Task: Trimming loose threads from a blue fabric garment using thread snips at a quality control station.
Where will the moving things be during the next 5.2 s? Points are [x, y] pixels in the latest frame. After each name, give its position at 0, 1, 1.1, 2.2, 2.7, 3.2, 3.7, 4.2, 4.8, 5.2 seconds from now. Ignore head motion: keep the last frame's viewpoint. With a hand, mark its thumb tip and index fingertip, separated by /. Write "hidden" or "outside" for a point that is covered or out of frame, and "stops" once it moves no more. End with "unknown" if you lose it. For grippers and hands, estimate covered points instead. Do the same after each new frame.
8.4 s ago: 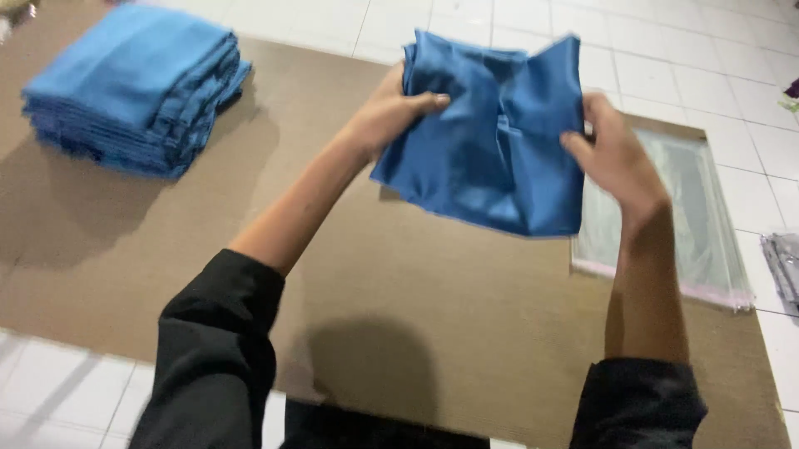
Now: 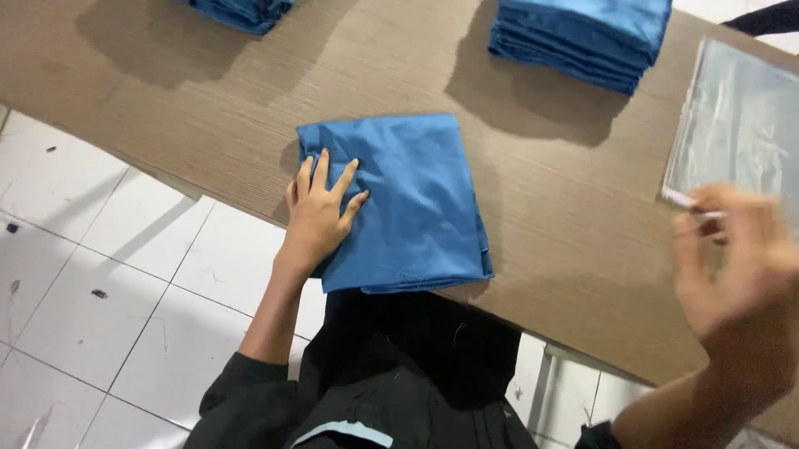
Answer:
folded blue fabric garment: [397, 203] [442, 143] [442, 143] [451, 141] [454, 143] [459, 136] [452, 140] [459, 137] [454, 136] [451, 139]
blue-handled thread snips: hidden [686, 304] [683, 294] [565, 169] [551, 114] [516, 199] [524, 213] [548, 170] [539, 168] [535, 177]
left hand: [366, 195]/[357, 161] [443, 216]/[451, 217] [438, 220]/[449, 218] [414, 115]/[402, 114] [439, 154]/[429, 86] [410, 168]/[408, 148] [418, 204]/[425, 194] [435, 136]/[432, 141] [476, 191]/[486, 178] [485, 229]/[489, 213]
right hand: [720, 221]/[726, 219] [701, 316]/[698, 309] [701, 302]/[697, 293] [533, 173]/[539, 172] [532, 122]/[536, 133] [504, 200]/[505, 190] [499, 240]/[500, 212] [514, 175]/[529, 156] stops

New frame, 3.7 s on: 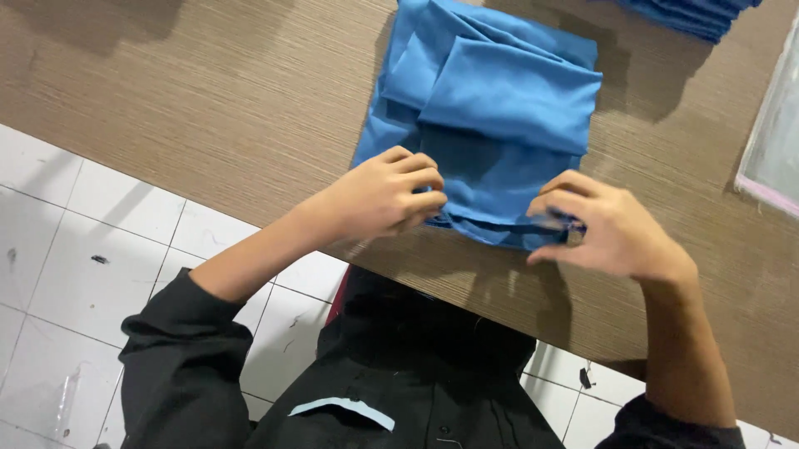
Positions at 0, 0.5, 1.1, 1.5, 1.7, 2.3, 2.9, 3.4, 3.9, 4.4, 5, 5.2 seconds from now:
folded blue fabric garment: [474, 127] [483, 123] [477, 124] [472, 122] [476, 122] [478, 126] [480, 123] [486, 128] [488, 128] [484, 129] [492, 127] [490, 125]
blue-handled thread snips: [562, 223] [597, 168] [582, 159] [579, 177] [558, 219] [574, 217] [577, 194] [566, 204] [563, 190] [544, 224] [574, 200] [576, 189]
left hand: [432, 211]/[439, 200] [452, 124]/[448, 128] [507, 210]/[521, 191] [510, 233]/[516, 214] [507, 223]/[511, 223] [525, 227]/[526, 210] [527, 203]/[533, 205] [480, 185]/[495, 164] [459, 197]/[460, 181] [438, 211]/[437, 192] [478, 119]/[466, 121] [482, 109]/[469, 109]
right hand: [529, 255]/[532, 220] [551, 171]/[573, 148] [553, 159]/[562, 151] [555, 172]/[572, 155] [571, 210]/[569, 196] [560, 233]/[568, 191] [568, 202]/[583, 189] [563, 215]/[576, 177] [553, 184]/[561, 174] [549, 226]/[546, 206] [550, 215]/[565, 181] [553, 201]/[565, 172]

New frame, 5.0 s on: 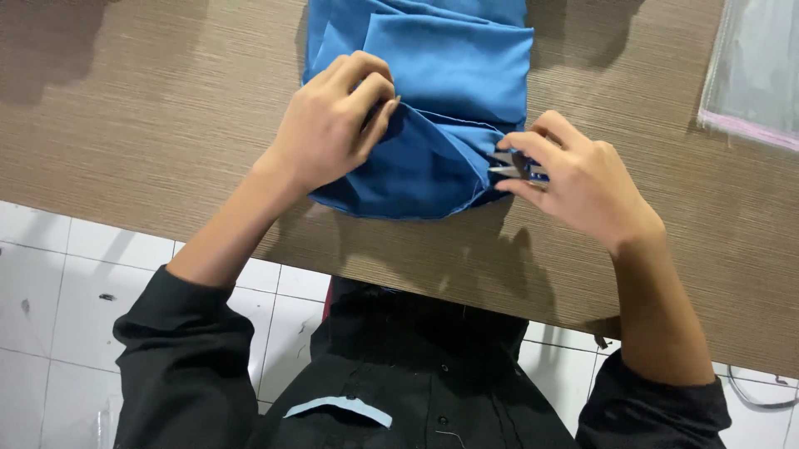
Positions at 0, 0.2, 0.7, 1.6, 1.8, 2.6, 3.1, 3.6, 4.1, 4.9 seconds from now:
blue-handled thread snips: [521, 167] [522, 155] [511, 160] [514, 160] [515, 152] [527, 161] [509, 174] [488, 162] [493, 166] [511, 194]
left hand: [394, 102]/[383, 105] [402, 89]/[388, 91] [498, 225]/[447, 212] [487, 187]/[481, 190] [490, 175]/[478, 184] [489, 163]/[480, 172] [496, 187]/[483, 198] [492, 201]/[483, 210] [480, 204]/[472, 211] [364, 383]/[435, 363]
right hand: [501, 186]/[507, 148] [502, 172]/[508, 139] [500, 169]/[502, 144] [507, 170]/[510, 146] [508, 163]/[511, 139] [516, 176]/[536, 152] [515, 185]/[523, 167] [500, 179]/[508, 166] [501, 177]/[507, 162] [497, 224]/[501, 188]

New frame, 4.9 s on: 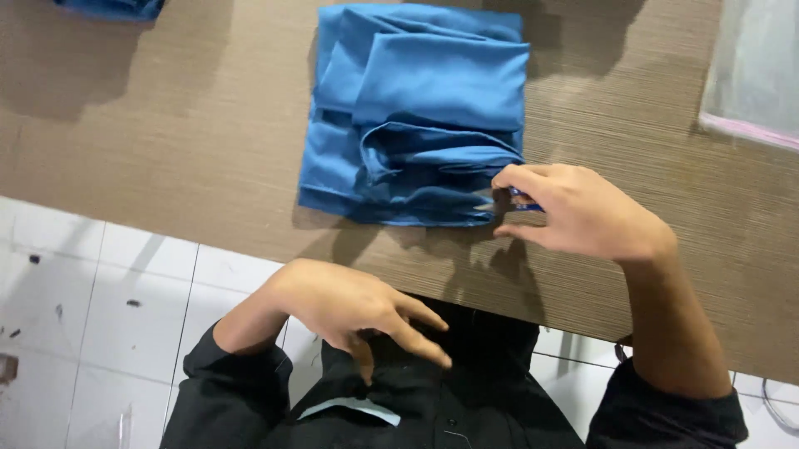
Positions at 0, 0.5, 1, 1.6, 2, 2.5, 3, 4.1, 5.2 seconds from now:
folded blue fabric garment: [416, 118] [416, 108] [420, 107] [416, 106] [416, 115] [417, 117] [417, 115] [413, 109] [405, 97]
blue-handled thread snips: [512, 201] [528, 180] [527, 160] [532, 165] [520, 203] [499, 226] [487, 215] [542, 158] [439, 71]
left hand: [366, 381]/[435, 363] [331, 214]/[332, 183] [323, 152]/[320, 162] [319, 157]/[313, 166] [328, 204]/[311, 205] [357, 193]/[344, 164] [343, 134]/[345, 127] [393, 202]/[378, 183] [385, 194]/[382, 128]
right hand: [498, 230]/[502, 195] [500, 187]/[495, 174] [504, 153]/[503, 156] [505, 150]/[500, 149] [488, 230]/[498, 217] [495, 230]/[484, 227] [464, 223]/[472, 197] [501, 130]/[498, 137] [439, 78]/[441, 53]

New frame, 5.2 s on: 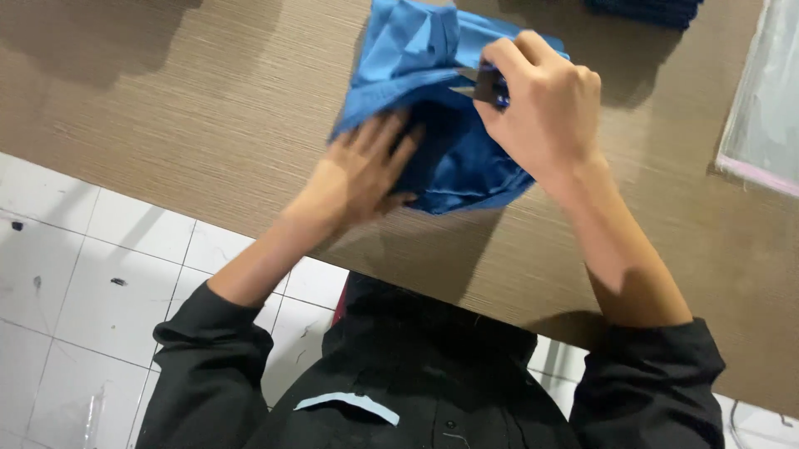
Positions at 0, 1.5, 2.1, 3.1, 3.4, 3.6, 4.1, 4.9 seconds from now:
blue-handled thread snips: [484, 85] [546, 189] [531, 189] [506, 172] [505, 172] [504, 172] [505, 171] [532, 179]
left hand: [411, 197]/[418, 133] [488, 162]/[498, 158] [490, 152]/[491, 149] [480, 154]/[475, 161] [480, 153]/[476, 159] [479, 151]/[476, 157] [471, 153]/[471, 158] [465, 189]/[464, 181]
right hand: [482, 91]/[490, 68] [546, 202]/[522, 172] [522, 207]/[528, 180] [507, 183]/[513, 175] [508, 183]/[514, 176] [506, 185]/[512, 176] [509, 185]/[515, 176] [523, 194]/[527, 161]

